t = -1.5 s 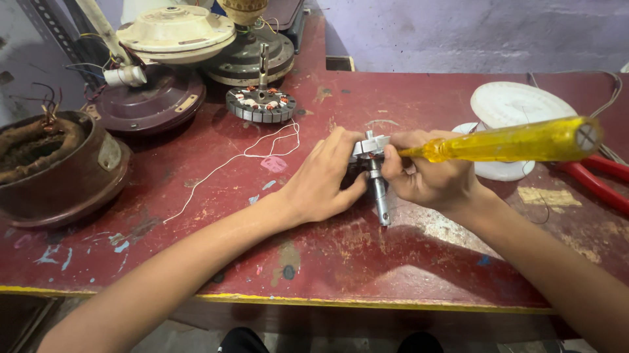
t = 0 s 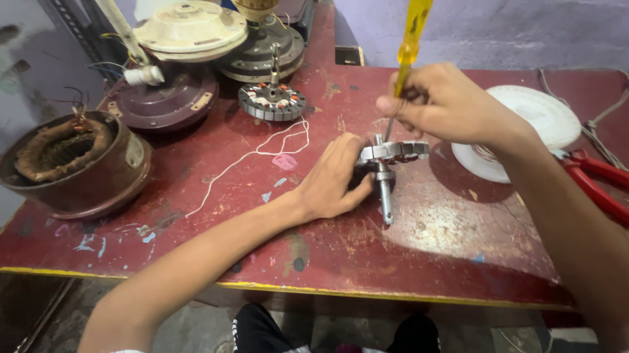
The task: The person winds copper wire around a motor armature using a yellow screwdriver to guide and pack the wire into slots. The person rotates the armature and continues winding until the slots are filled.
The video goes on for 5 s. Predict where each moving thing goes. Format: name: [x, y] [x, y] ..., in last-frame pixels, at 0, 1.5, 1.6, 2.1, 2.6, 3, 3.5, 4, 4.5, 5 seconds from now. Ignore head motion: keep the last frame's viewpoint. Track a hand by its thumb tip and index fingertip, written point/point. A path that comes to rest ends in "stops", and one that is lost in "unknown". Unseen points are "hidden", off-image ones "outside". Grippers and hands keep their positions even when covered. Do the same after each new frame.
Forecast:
yellow screwdriver: [407, 57] [413, 56] [413, 56] [407, 56] [410, 57] [407, 69] [416, 70] [341, 90] [412, 77] [519, 55]
left hand: [368, 179]/[369, 140] [365, 179]/[369, 142] [367, 179]/[369, 142] [368, 180]/[370, 142] [367, 178]/[369, 143] [366, 181]/[369, 145] [368, 181]/[372, 149] [367, 181]/[366, 149] [369, 180]/[368, 153] [370, 180]/[371, 153]
right hand: [383, 106]/[395, 118] [394, 92]/[393, 109] [393, 88]/[393, 106] [391, 105]/[388, 112] [380, 102]/[382, 115] [376, 128]/[382, 132] [384, 137]/[395, 138] [370, 143]/[376, 158] [373, 118]/[406, 151] [439, 94]/[450, 118]

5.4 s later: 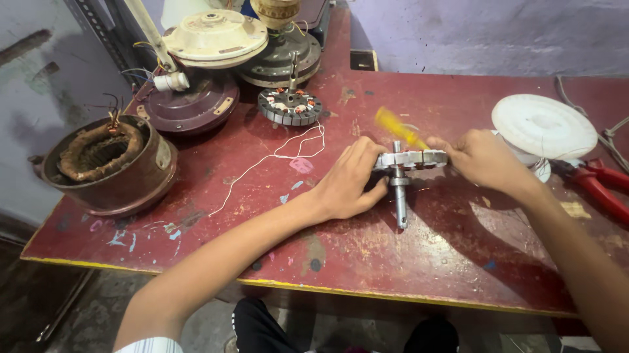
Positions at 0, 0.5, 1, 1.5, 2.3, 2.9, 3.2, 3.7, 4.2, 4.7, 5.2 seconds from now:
yellow screwdriver: [418, 143] [414, 157] stops
thin copper wire strand: hidden hidden [415, 196] [410, 198] [437, 157] [422, 143] [415, 147] [415, 148] [429, 136] [417, 153] [407, 161]
left hand: [382, 182]/[386, 155] [380, 183]/[384, 155] [377, 174]/[386, 156] [379, 201]/[399, 183] [391, 216]/[394, 202] [404, 219]/[391, 204] [399, 221]/[394, 192] [396, 219]/[415, 190] [401, 222]/[411, 183] [401, 220]/[412, 180] [396, 211]/[408, 179]
right hand: [433, 145]/[454, 168] [438, 141]/[447, 156] [397, 200]/[415, 188] [404, 215]/[417, 196] [446, 145]/[447, 145] [426, 136]/[437, 132] [422, 142]/[420, 146] [424, 144]/[424, 142] [441, 138]/[438, 130] [428, 158]/[425, 149] [416, 171]/[409, 157]

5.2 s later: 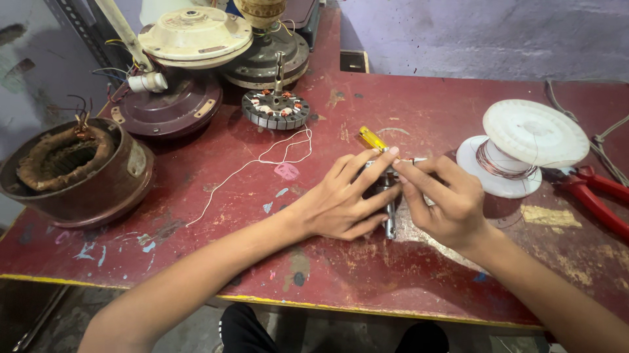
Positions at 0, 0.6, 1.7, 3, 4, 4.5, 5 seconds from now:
thin copper wire strand: [396, 167] [406, 176] [396, 185] [383, 197] [376, 204] [373, 218] [367, 225]
left hand: [385, 218]/[397, 184] [377, 210]/[400, 186] [360, 213]/[391, 179] [377, 189]/[388, 153] [382, 186]/[387, 155] [382, 187]/[387, 156] [378, 182]/[380, 159]
right hand: [405, 177]/[399, 163] [414, 174]/[414, 167] [396, 189]/[401, 186] [382, 212]/[395, 213] [377, 227]/[387, 224] [376, 238]/[391, 237] [366, 270]/[382, 264]

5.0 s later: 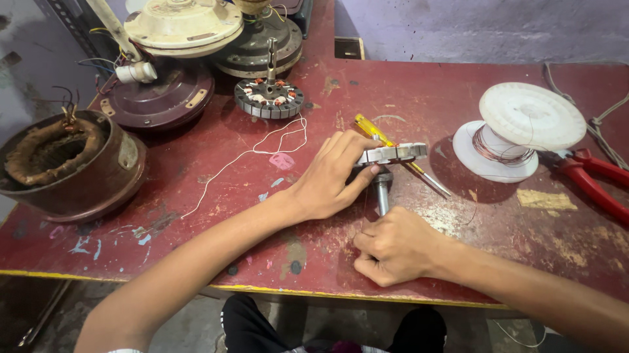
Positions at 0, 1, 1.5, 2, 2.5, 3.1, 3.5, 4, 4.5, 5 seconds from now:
left hand: [375, 170]/[376, 147] [382, 165]/[382, 136] [375, 173]/[379, 144] [371, 185]/[373, 140] [373, 187]/[379, 145] [370, 188]/[372, 147] [371, 188]/[375, 148] [371, 187]/[375, 145] [366, 186]/[372, 148] [364, 185]/[372, 148]
right hand: [364, 258]/[380, 252] [354, 264]/[369, 260] [368, 236]/[372, 202] [370, 178]/[383, 143] [374, 166]/[385, 146] [369, 175]/[383, 143] [369, 171]/[386, 146] [368, 164]/[383, 146] stops

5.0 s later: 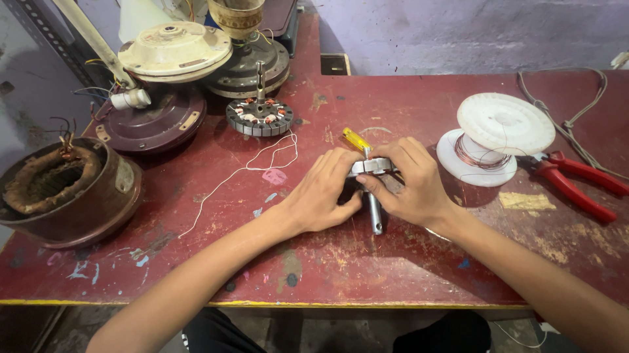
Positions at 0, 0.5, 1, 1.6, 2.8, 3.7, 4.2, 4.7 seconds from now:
thin copper wire strand: [356, 235] [356, 235] [356, 235] [404, 199] [365, 140] [370, 122] [391, 100] [377, 124]
left hand: [356, 195]/[362, 159] [356, 194]/[362, 159] [356, 196]/[360, 159] [361, 205]/[357, 156] [370, 199]/[359, 157] [370, 210]/[378, 183] [366, 203]/[381, 180] [373, 209]/[389, 173]
right hand: [362, 176]/[373, 157] [362, 177]/[373, 156] [369, 216]/[387, 213] [413, 206]/[418, 210] [363, 134]/[369, 124] [363, 92]/[375, 91] [399, 45]/[412, 51] [377, 96]/[378, 96]

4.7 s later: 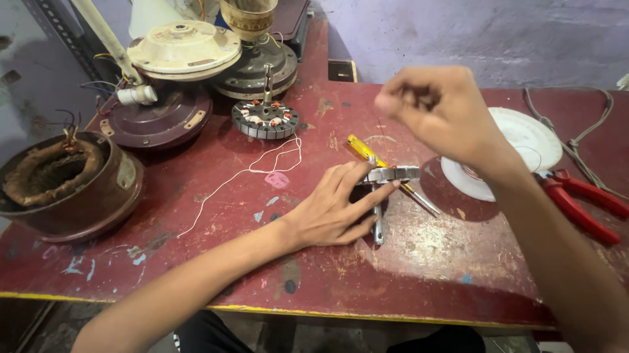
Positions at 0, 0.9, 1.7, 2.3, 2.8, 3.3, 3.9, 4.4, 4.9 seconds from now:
thin copper wire strand: [383, 132] [384, 211] [372, 210] [367, 209] [367, 209] [369, 208] [370, 220] [372, 231] [372, 236]
left hand: [374, 218]/[392, 183] [357, 201]/[372, 159] [359, 189]/[379, 147] [360, 172]/[379, 158] [367, 160]/[388, 160] [378, 163]/[369, 180] [370, 159]/[389, 165] [366, 163]/[380, 148] [383, 197]/[380, 167]
right hand: [384, 104]/[385, 105] [387, 225]/[399, 230] [373, 227]/[390, 230] [369, 235]/[385, 238] [363, 230]/[379, 232] [363, 237]/[380, 238] [372, 263]/[388, 261] [384, 285]/[399, 277] [383, 293]/[398, 285]

